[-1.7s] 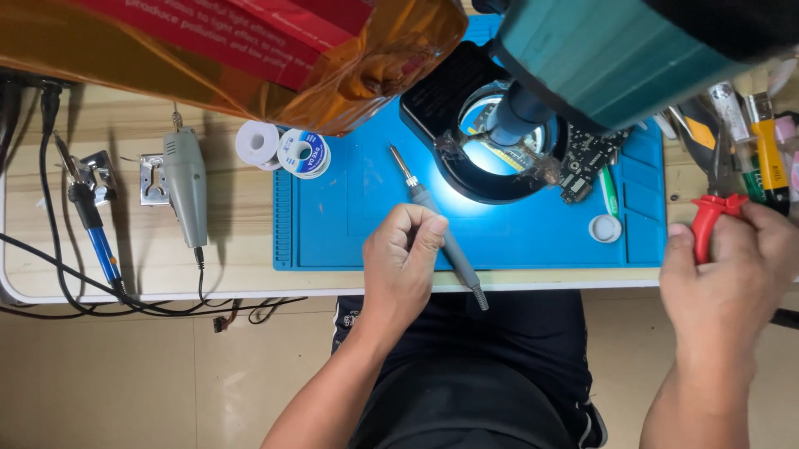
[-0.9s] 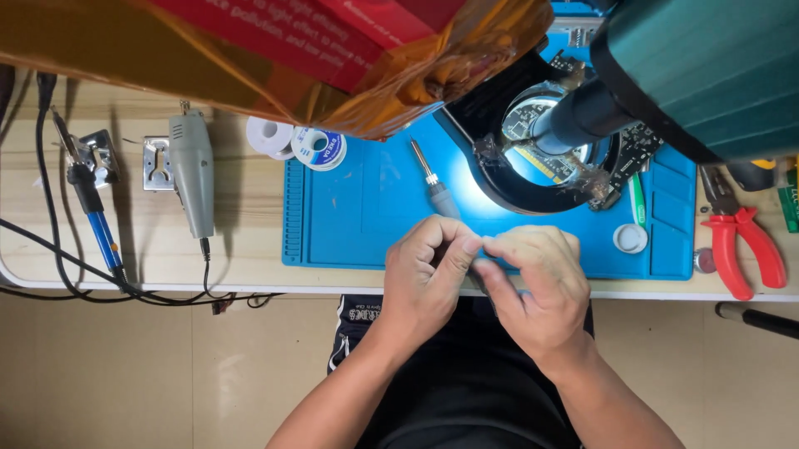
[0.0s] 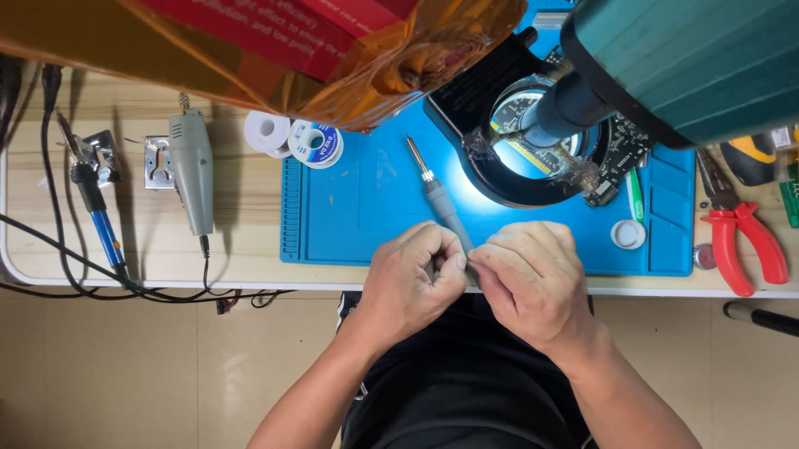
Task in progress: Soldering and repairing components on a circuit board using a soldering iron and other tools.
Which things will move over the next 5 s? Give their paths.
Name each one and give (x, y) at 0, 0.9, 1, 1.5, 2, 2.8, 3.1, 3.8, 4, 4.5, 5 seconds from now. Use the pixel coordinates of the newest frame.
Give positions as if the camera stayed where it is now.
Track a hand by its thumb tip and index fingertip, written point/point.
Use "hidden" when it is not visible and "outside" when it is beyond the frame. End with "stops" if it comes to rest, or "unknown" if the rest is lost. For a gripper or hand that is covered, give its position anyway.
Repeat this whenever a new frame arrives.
grey soldering iron: (452, 222) (533, 240) (546, 235) (596, 239) (598, 245) (602, 250) (601, 252) (599, 273) (576, 277) (561, 263) (604, 248)
plain white solder spool: (267, 131) (267, 131) (267, 131) (267, 131) (267, 131) (267, 131) (271, 129) (381, 252) (500, 319) (487, 310) (438, 229)
left hand: (464, 253)/(456, 265) (439, 197)/(436, 213) (449, 186)/(440, 203) (447, 181)/(435, 193) (341, 159)/(308, 121) (328, 168)/(326, 142) (256, 164)/(265, 103) (373, 259)/(370, 230) (486, 336)/(513, 275) (514, 295)/(504, 295) (451, 207)/(456, 207)
right hand: (475, 252)/(477, 259) (526, 270)/(532, 264) (545, 275)/(535, 265) (584, 286)/(567, 275) (588, 283)/(560, 274) (591, 310)/(594, 273) (586, 309)/(590, 274) (573, 339)/(583, 308) (525, 335)/(553, 323) (520, 292)/(529, 294) (590, 279)/(605, 244)

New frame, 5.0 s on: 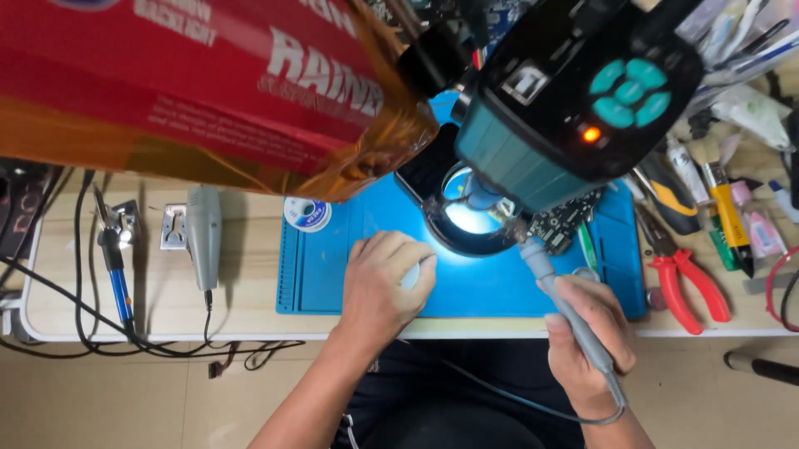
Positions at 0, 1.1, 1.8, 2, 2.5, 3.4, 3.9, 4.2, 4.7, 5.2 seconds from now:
grey soldering iron: (558, 289) (540, 302) (535, 301) stops
plain white solder spool: (411, 274) (424, 263) (430, 259) stops
left hand: (428, 257)/(433, 257) (427, 246)/(425, 257) (435, 237)/(425, 257) stops
right hand: (550, 318)/(561, 287) (535, 307)/(538, 290) (528, 304)/(531, 291) (526, 304)/(529, 291) stops

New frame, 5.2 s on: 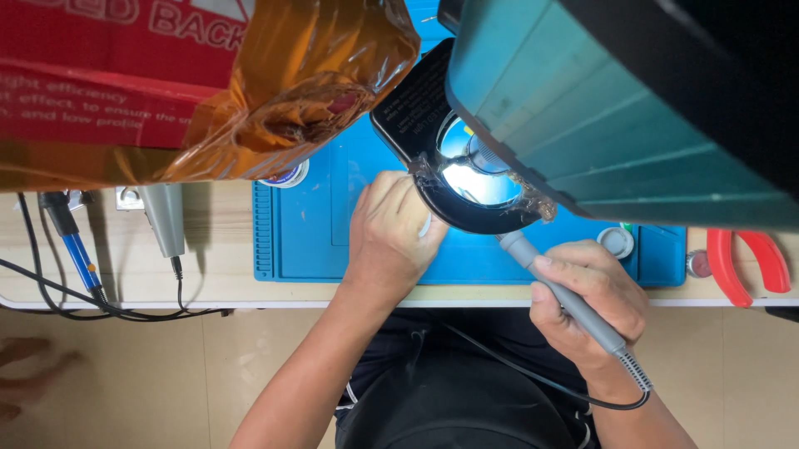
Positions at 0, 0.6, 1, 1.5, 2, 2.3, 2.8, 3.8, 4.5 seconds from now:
grey soldering iron: (549, 274) (549, 275) (549, 275) (547, 275) (549, 274) (552, 274) (558, 280) (566, 281) (566, 277)
plain white solder spool: (426, 226) (424, 225) (425, 225) (425, 226) (424, 225) (420, 223) (369, 238) (283, 219) (283, 219)
left hand: (434, 191)/(419, 221) (432, 192)/(419, 220) (432, 192)/(420, 219) (433, 192)/(420, 217) (435, 192)/(420, 218) (435, 193)/(422, 215) (384, 212)/(386, 219) (427, 177)/(430, 196) (421, 179)/(431, 187)
right hand: (535, 280)/(539, 263) (536, 281)/(539, 264) (536, 279)/(539, 263) (536, 281)/(539, 263) (536, 279)/(540, 263) (539, 278)/(542, 261) (546, 282)/(552, 259) (558, 275)/(565, 260) (560, 276)/(568, 259)

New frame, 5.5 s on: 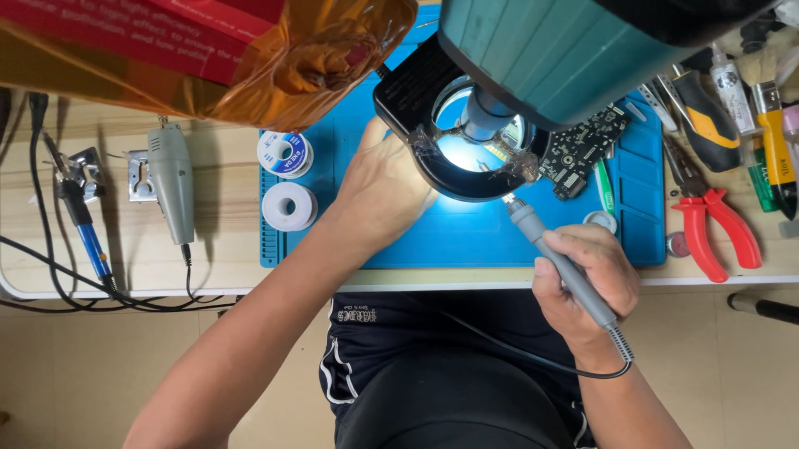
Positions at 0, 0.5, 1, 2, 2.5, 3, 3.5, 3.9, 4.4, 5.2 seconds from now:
grey soldering iron: (551, 251) (569, 222) (490, 217) (489, 212) (486, 213) (478, 211) (510, 220) (536, 252) (519, 259) (515, 257)
left hand: (416, 164)/(429, 166) (422, 175)/(421, 192) (444, 185)/(426, 203) (446, 187)/(428, 203) (439, 193)/(428, 205) (439, 193)/(424, 211) (445, 187)/(430, 202) (433, 177)/(421, 191) (427, 175)/(418, 192) (423, 174)/(417, 192)
right hand: (541, 253)/(551, 234) (540, 245)/(539, 215) (473, 189)/(487, 187) (474, 183)/(487, 190) (468, 192)/(478, 189) (462, 196)/(477, 202) (486, 209)/(501, 205) (529, 275)/(534, 234) (517, 274)/(511, 242) (513, 274)/(504, 241)

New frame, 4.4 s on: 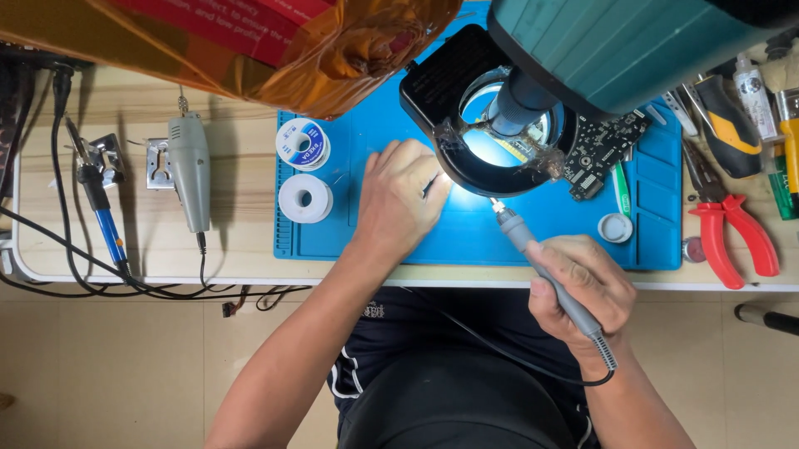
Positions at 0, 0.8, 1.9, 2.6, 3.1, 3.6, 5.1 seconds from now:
grey soldering iron: (537, 257) (532, 255) (535, 256) (657, 190) (650, 125) (618, 159) (571, 174)
black circuit board: (602, 148) (602, 148) (602, 148) (602, 148) (602, 148) (597, 153) (506, 187)
left hand: (443, 171)/(434, 188) (440, 170)/(433, 188) (438, 169)/(432, 189) (442, 179)/(437, 186) (468, 232)/(468, 237) (440, 218)/(442, 224) (427, 173)/(428, 172)
right hand: (534, 272)/(529, 240) (530, 272)/(522, 239) (532, 272)/(526, 239) (601, 235)/(612, 199) (548, 213)/(621, 124) (557, 199)/(622, 101) (495, 225)/(559, 157)

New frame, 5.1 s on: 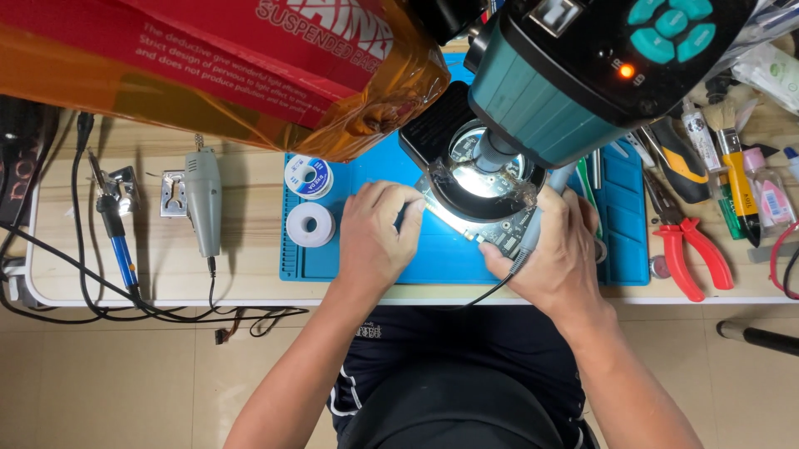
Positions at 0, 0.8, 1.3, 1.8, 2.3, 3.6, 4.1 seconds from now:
grey soldering iron: (547, 202) (557, 209) (527, 225) (528, 229) (513, 240) (507, 245) (560, 213)
black circuit board: (489, 215) (495, 221) (494, 226) (494, 227) (488, 188) (485, 186) (496, 225)
left hand: (421, 201)/(421, 201) (454, 217)/(445, 223) (476, 232)/(474, 233) (478, 238)/(473, 242) (471, 236)/(467, 242) (471, 230)/(470, 235) (445, 217)/(444, 229)
right hand: (482, 247)/(535, 187) (500, 239)/(518, 228) (484, 237)/(497, 230) (494, 237)/(500, 235) (481, 236)/(490, 233) (485, 226)/(495, 228) (490, 255)/(517, 234)

